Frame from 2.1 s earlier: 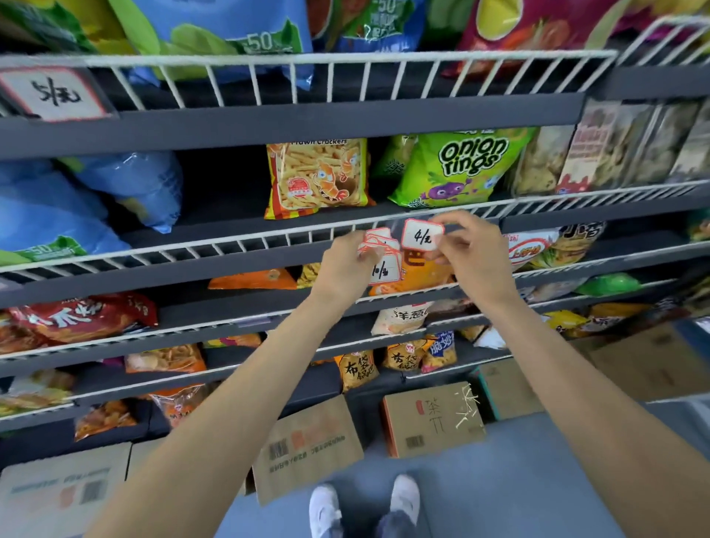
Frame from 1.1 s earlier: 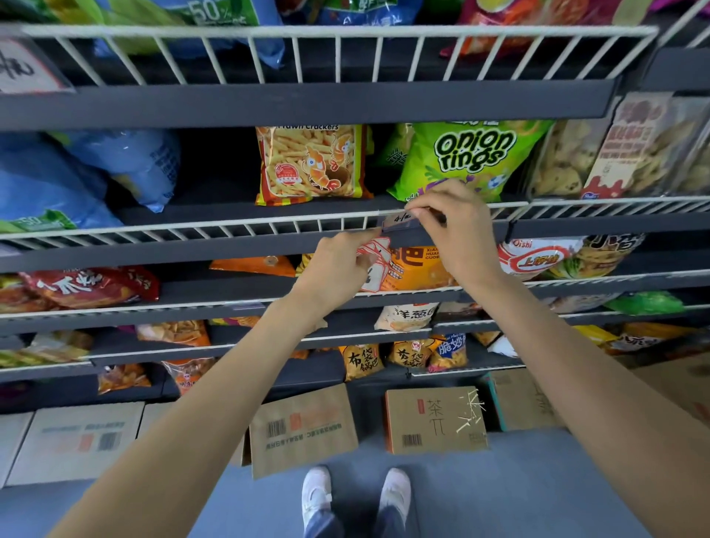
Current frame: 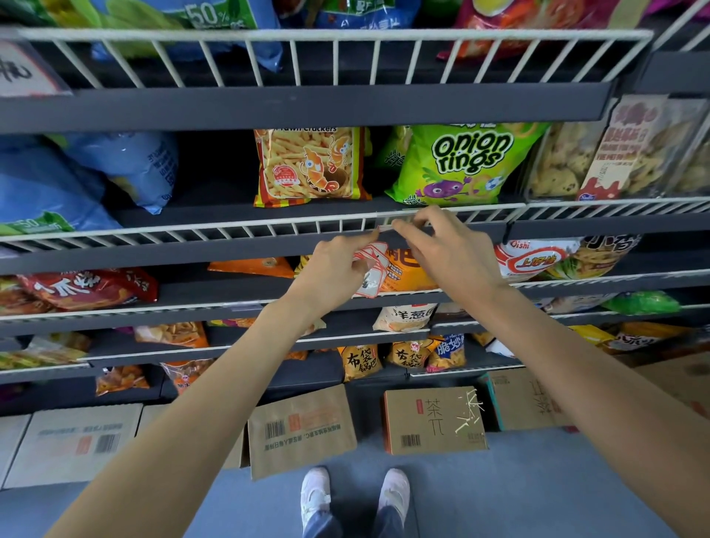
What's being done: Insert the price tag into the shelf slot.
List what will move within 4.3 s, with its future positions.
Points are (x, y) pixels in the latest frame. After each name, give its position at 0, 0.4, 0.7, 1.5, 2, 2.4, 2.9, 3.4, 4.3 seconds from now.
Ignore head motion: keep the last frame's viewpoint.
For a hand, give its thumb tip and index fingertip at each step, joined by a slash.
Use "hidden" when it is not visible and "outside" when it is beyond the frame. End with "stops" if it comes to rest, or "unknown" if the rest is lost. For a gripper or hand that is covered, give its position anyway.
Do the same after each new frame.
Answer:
stack of red-bordered price tags: (371, 268) (366, 256) (353, 241) (539, 222) (670, 222) outside outside outside outside
price tag marked 10 yuan: hidden hidden hidden (543, 241) (673, 241) outside outside outside outside
left hand: (369, 254)/(377, 222) (365, 243)/(371, 218) (348, 229)/(347, 220) (539, 213)/(534, 211) (679, 211)/(674, 199) outside outside outside outside
right hand: (421, 245)/(403, 222) (407, 246)/(405, 224) (414, 250)/(406, 225) (546, 236)/(566, 241) (688, 234)/(704, 248) outside outside outside outside

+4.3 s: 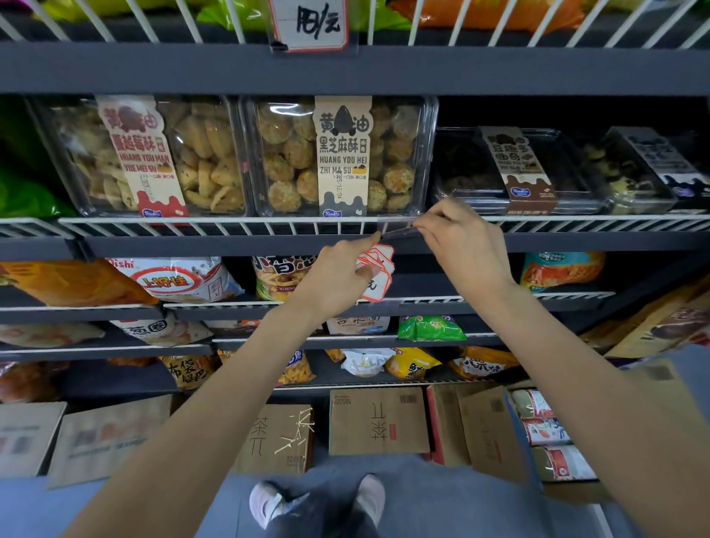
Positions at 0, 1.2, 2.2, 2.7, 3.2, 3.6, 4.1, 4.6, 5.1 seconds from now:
stack of red-bordered price tags: (376, 272) hidden hidden (366, 265) (360, 265) (359, 300) (342, 308) (365, 314) (373, 323)
price tag marked 8 yuan: hidden hidden hidden hidden hidden (370, 306) (392, 319) (393, 286) (393, 285)
left hand: (373, 261)/(380, 226) (359, 261)/(397, 212) (354, 260)/(388, 210) (354, 259)/(388, 208) (361, 255)/(353, 242) (362, 294)/(367, 284) (339, 299)/(340, 299) (360, 309)/(366, 307) (370, 320)/(377, 316)
right hand: (434, 246)/(425, 232) (425, 224)/(424, 217) (431, 256)/(414, 229) (424, 259)/(411, 228) (398, 260)/(397, 241) (372, 304)/(377, 305) (399, 325)/(397, 322) (397, 299)/(400, 297) (393, 306)/(397, 305)

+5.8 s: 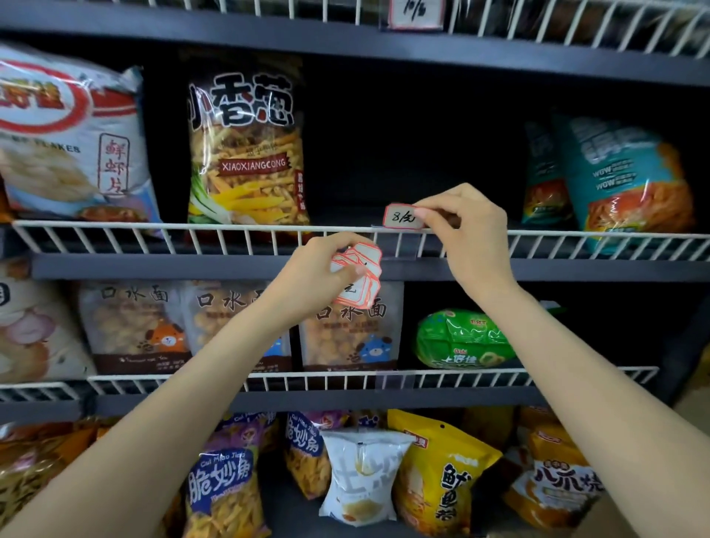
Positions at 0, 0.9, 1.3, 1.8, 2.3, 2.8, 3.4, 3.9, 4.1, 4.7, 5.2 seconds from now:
stack of red-bordered price tags: (359, 275) (357, 272) (358, 271) (350, 260) (291, 264) (134, 259) outside outside outside outside outside
price tag marked 8 yuan: (404, 216) (396, 246) (397, 246) (393, 244) (404, 244) (404, 244) hidden hidden hidden hidden hidden
price tag marked 7 yuan: hidden hidden hidden (351, 275) (296, 282) (163, 264) outside outside outside outside outside
left hand: (363, 262)/(376, 244) (362, 259)/(367, 233) (364, 257)/(364, 233) (354, 245)/(361, 239) (284, 251)/(301, 235) (126, 251)/(145, 231) outside outside outside outside outside
right hand: (420, 209)/(413, 201) (425, 251)/(408, 232) (419, 259)/(412, 236) (402, 241)/(391, 225) (281, 269)/(314, 262) (160, 251)/(156, 249) outside outside outside outside outside

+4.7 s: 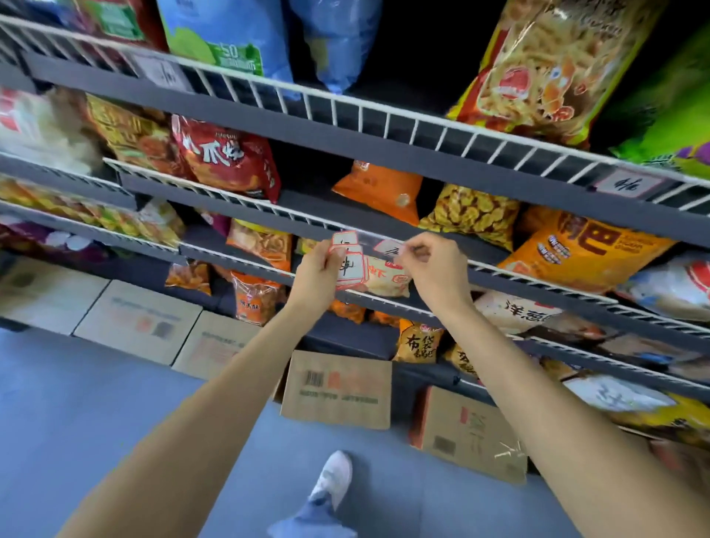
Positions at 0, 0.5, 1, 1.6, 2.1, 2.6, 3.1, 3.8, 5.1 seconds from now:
stack of red-bordered price tags: (348, 261) (350, 257) (346, 260) (333, 266) (333, 262) (334, 263) (333, 263) (331, 252) (94, 212)
price tag marked 7 yuan: (390, 247) (375, 229) (372, 235) (355, 234) stops
price tag marked 5 yuan: hidden hidden hidden hidden hidden hidden hidden (331, 258) (101, 219)
left hand: (342, 245)/(350, 254) (340, 244)/(340, 222) (340, 246)/(342, 247) (332, 250)/(342, 237) (331, 247)/(343, 234) (330, 248)/(339, 239) (332, 247)/(345, 229) (329, 236)/(329, 245) (83, 202)/(103, 207)
right hand: (403, 247)/(398, 251) (388, 230)/(385, 232) (387, 233)/(384, 228) (366, 229)/(365, 226) (373, 252)/(366, 242) (372, 258)/(369, 245) (371, 259)/(367, 244) (368, 271)/(364, 240) (100, 209)/(95, 208)

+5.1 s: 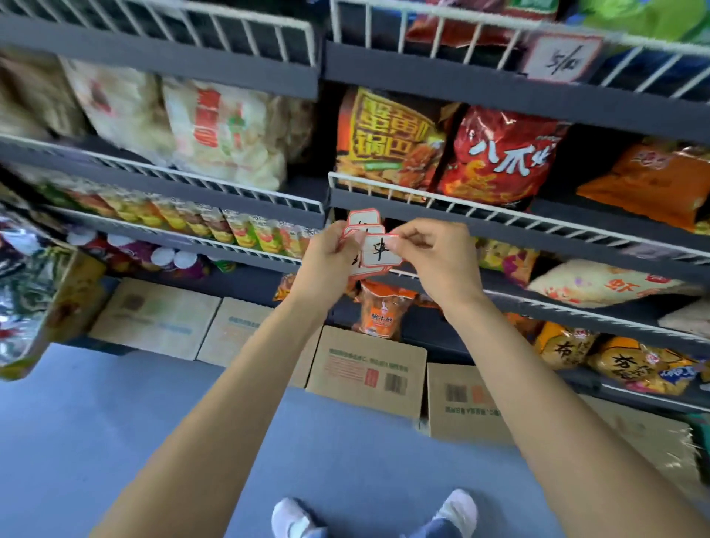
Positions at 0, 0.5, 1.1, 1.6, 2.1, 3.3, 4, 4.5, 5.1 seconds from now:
stack of red-bordered price tags: (365, 241) (243, 200) (103, 188) (89, 180) (57, 194) (44, 195) (42, 189) (25, 177) (11, 182)
price tag marked 5 yuan: (382, 250) (270, 213) (142, 182) (114, 177) (79, 150) (83, 161) (92, 163) stops
price tag marked 8 yuan: hidden hidden hidden hidden hidden hidden hidden (25, 185) (11, 191)
left hand: (357, 230)/(371, 234) (236, 180)/(247, 209) (90, 176)/(107, 176) (72, 167)/(61, 151) (46, 189)/(54, 158) (35, 182)/(54, 155) (35, 174)/(54, 149) (13, 167)/(31, 177) (0, 169)/(17, 179)
right hand: (385, 238)/(384, 238) (262, 199)/(262, 202) (135, 177)/(118, 175) (102, 169)/(94, 172) (61, 139)/(65, 142) (73, 162)/(75, 165) (92, 185)/(77, 160) (79, 179)/(71, 153) (3, 167)/(22, 165)

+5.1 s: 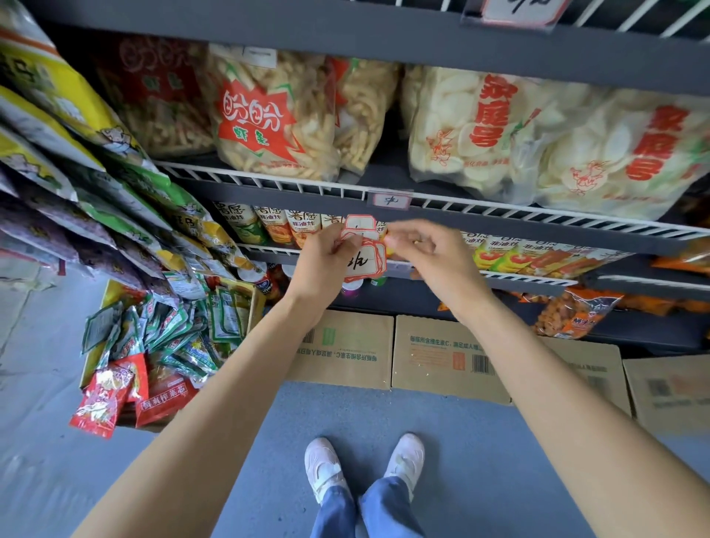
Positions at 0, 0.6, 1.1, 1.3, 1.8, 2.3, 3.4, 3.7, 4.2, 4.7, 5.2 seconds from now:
stack of red-bordered price tags: (363, 249) (389, 290) (378, 281) (382, 281) (388, 282) (381, 290) (381, 287) (381, 287) (381, 284) (379, 282) (447, 302)
price tag marked 8 yuan: (365, 261) (400, 296) (402, 273) (407, 270) (407, 267) (404, 266) (397, 271) stops
left hand: (355, 234)/(362, 242) (385, 280)/(394, 282) (369, 275)/(372, 274) (372, 277)/(374, 281) (380, 277)/(384, 280) (377, 282)/(377, 291) (376, 281)/(376, 267) (376, 281)/(376, 267) (376, 276)/(375, 284) (371, 274)/(373, 282) (443, 292)/(447, 294)
right hand: (385, 236)/(384, 226) (409, 294)/(408, 297) (407, 274)/(409, 275) (412, 272)/(415, 267) (418, 268)/(413, 262) (416, 268)/(411, 262) (415, 276)/(402, 267) (414, 277)/(400, 268) (412, 276)/(402, 266) (401, 285)/(399, 270) (440, 311)/(464, 314)

